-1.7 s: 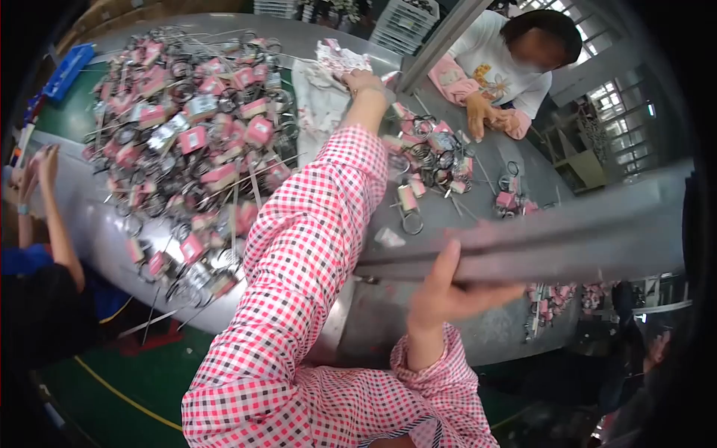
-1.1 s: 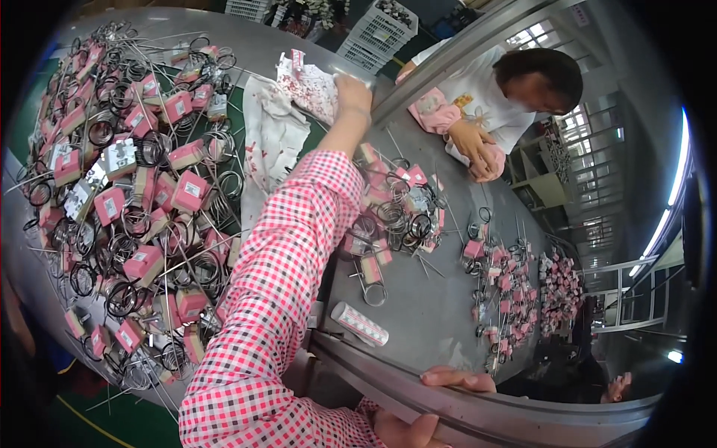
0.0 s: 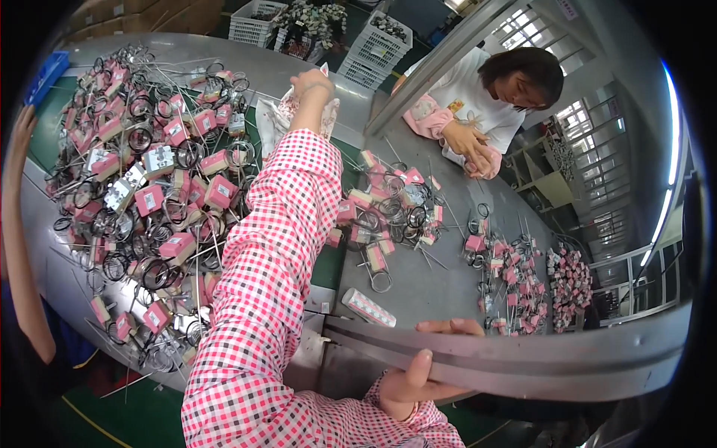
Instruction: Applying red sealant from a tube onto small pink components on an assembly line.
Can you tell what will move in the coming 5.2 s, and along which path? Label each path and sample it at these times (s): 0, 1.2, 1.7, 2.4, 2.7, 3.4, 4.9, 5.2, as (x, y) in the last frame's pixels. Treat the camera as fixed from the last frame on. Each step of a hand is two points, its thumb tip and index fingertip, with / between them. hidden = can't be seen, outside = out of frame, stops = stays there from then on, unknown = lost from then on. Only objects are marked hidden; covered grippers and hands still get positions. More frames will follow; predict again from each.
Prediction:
white and red sealant tube: hidden outside (437, 406) (440, 391) (441, 398) (446, 408) (454, 405) (465, 401)
white and red sealant tube: hidden outside (362, 447) (369, 423) (369, 419) (357, 414) hidden (345, 413)
left hand: (330, 85)/(317, 81) outside outside/(386, 422) (384, 430)/(392, 401) (381, 432)/(386, 405) (370, 433)/(368, 409) unknown
right hand: (411, 352)/(479, 327) outside/(436, 404) (470, 398)/(457, 385) (474, 366)/(462, 385) (480, 373)/(463, 394) (430, 426)/(412, 409) (441, 414)/(424, 402) (462, 406)/(443, 396)

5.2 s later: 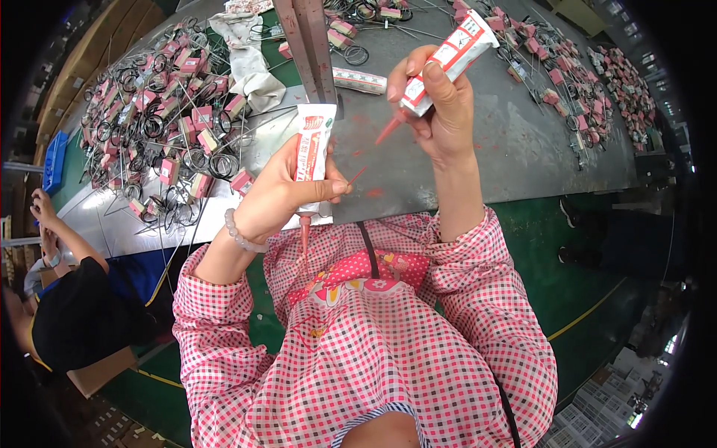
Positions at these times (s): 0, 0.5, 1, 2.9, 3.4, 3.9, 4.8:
white and red sealant tube: (448, 63) (452, 62) (433, 71) (454, 76) (520, 116) (517, 138) (434, 132)
white and red sealant tube: (313, 155) (152, 91) outside hidden hidden hidden hidden
long white stained rag: (252, 67) (252, 67) (252, 67) outside (325, 79) (402, 164) (397, 170)
left hand: (342, 184)/(334, 149) (168, 71)/(176, 55) outside unknown
right hand: (442, 62)/(412, 69) (452, 59)/(429, 63) (439, 65)/(419, 71) (455, 64)/(438, 70) (517, 101)/(496, 97) (508, 119)/(487, 120) (413, 129)/(413, 131)

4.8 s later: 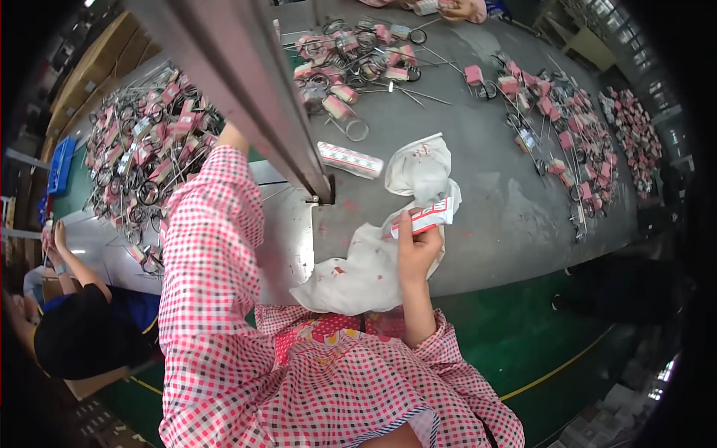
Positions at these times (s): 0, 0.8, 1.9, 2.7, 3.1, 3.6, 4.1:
white and red sealant tube: (426, 218) (421, 219) (424, 219) (459, 116) (470, 70) (535, 84) (520, 161)
pink thermostat with coiled probe: hidden hidden hidden hidden hidden (330, 100) (317, 107)
small heap of pink thermostats: (353, 62) (365, 71) (380, 80) (380, 77) (390, 74) (374, 75) (408, 113)
left hand: (286, 91)/(289, 78) (293, 132)/(295, 83) (291, 49)/(289, 40) (329, 71)/(329, 67) (321, 74)/(320, 65) (325, 76)/(322, 63) (318, 114)/(326, 90)
right hand: (405, 215)/(405, 216) (400, 217)/(400, 221) (403, 215)/(400, 219) (455, 115)/(447, 119) (461, 65)/(461, 69) (532, 78)/(524, 77) (520, 148)/(512, 162)

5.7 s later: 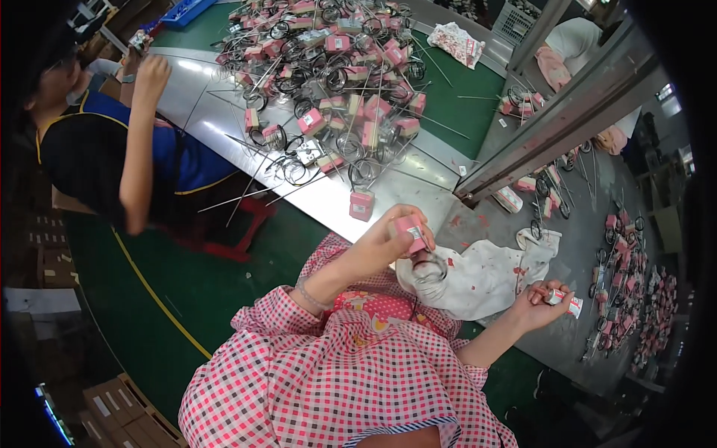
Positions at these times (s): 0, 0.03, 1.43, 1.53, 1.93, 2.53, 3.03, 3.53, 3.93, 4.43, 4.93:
white and red sealant tube: (563, 300) (563, 300) (536, 281) (537, 285) (537, 298) (536, 306) (536, 303) (537, 303) (535, 313) (516, 343) (524, 338)
pink thermostat with coiled probe: (411, 235) (412, 237) (437, 272) (438, 270) (445, 276) (447, 275) (454, 281) (454, 281) (452, 278) stops
left hand: (415, 247)/(428, 222) (411, 241)/(428, 221) (445, 262)/(452, 228) (449, 265)/(454, 230) (444, 275)/(458, 232) (448, 278)/(456, 232) (448, 283)/(457, 236) (452, 285)/(457, 236) (455, 289)/(455, 232) (450, 274)/(461, 238) (443, 272)/(464, 238)
right hand: (574, 291)/(563, 285) (574, 292)/(563, 285) (559, 283)/(537, 265) (559, 287)/(535, 266) (562, 308)/(544, 272) (562, 318)/(548, 277) (564, 319)/(548, 278) (564, 316)/(549, 275) (556, 340)/(542, 286) (517, 379)/(533, 317) (528, 376)/(540, 312)

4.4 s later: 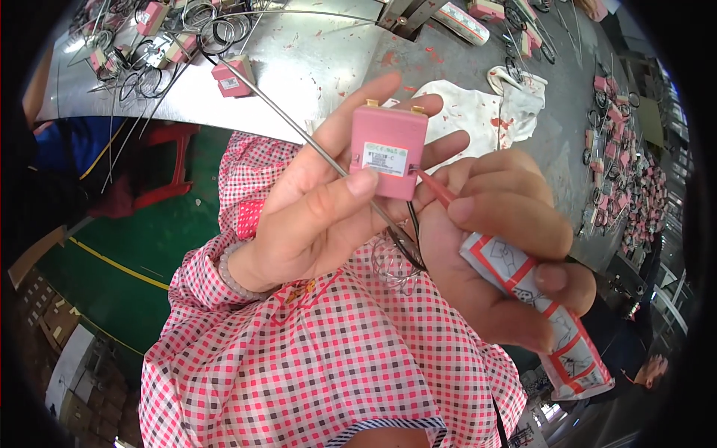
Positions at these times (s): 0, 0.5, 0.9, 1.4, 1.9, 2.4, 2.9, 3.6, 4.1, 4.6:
white and red sealant tube: (536, 305) (551, 296) (586, 287) (572, 299) (555, 267) (559, 215) (555, 202) (555, 204) (554, 201) (525, 140)
pink thermostat with coiled probe: (388, 151) (384, 148) (369, 137) (364, 142) (381, 192) (389, 195) (392, 195) (393, 193) (389, 186) (336, 153)
left hand: (371, 159)/(394, 79) (351, 158)/(398, 79) (342, 136)/(377, 72) (339, 167)/(378, 80) (324, 183)/(404, 103) (327, 179)/(413, 91) (325, 178)/(416, 99) (329, 178)/(420, 94) (330, 177)/(414, 84) (306, 160)/(352, 48)
right hand: (531, 362)/(580, 269) (547, 354)/(596, 262) (596, 347)/(629, 266) (588, 342)/(601, 278) (579, 276)/(559, 205) (582, 202)/(536, 132) (564, 163)/(521, 128) (548, 156)/(524, 134) (551, 158)/(523, 133) (517, 108)/(477, 79)

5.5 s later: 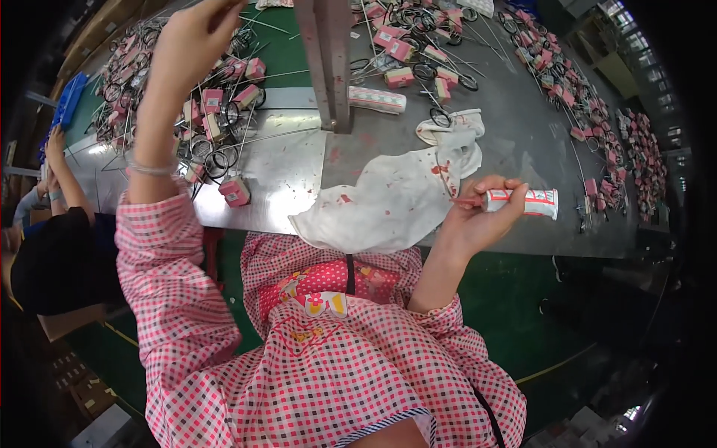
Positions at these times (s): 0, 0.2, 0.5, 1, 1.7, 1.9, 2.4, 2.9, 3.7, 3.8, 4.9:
white and red sealant tube: (520, 203) (519, 210) (530, 239) (525, 241) (520, 223) (521, 200) (487, 254) (471, 246) (459, 255) (451, 294) (452, 300)
pink thermostat with coiled probe: hidden hidden (393, 47) (377, 25) (67, 83) (109, 252) (326, 245) (333, 244) stops
left hand: (241, 9)/outside (306, 12)/(309, 7) (383, 40)/(397, 27) (374, 35)/(385, 18) (72, 88)/(92, 50) (88, 244)/(97, 199) (281, 210)/(334, 201) (284, 206)/(346, 208) (282, 203)/(340, 204) (286, 201)/(344, 202) (334, 259)/(326, 185)
right hand: (528, 187)/(510, 182) (528, 196)/(510, 193) (538, 230)/(522, 223) (532, 230)/(518, 227) (525, 215)/(512, 210) (527, 192)/(509, 186) (526, 250)/(485, 220) (508, 237)/(463, 212) (464, 234)/(430, 217) (461, 288)/(432, 245) (469, 307)/(440, 257)

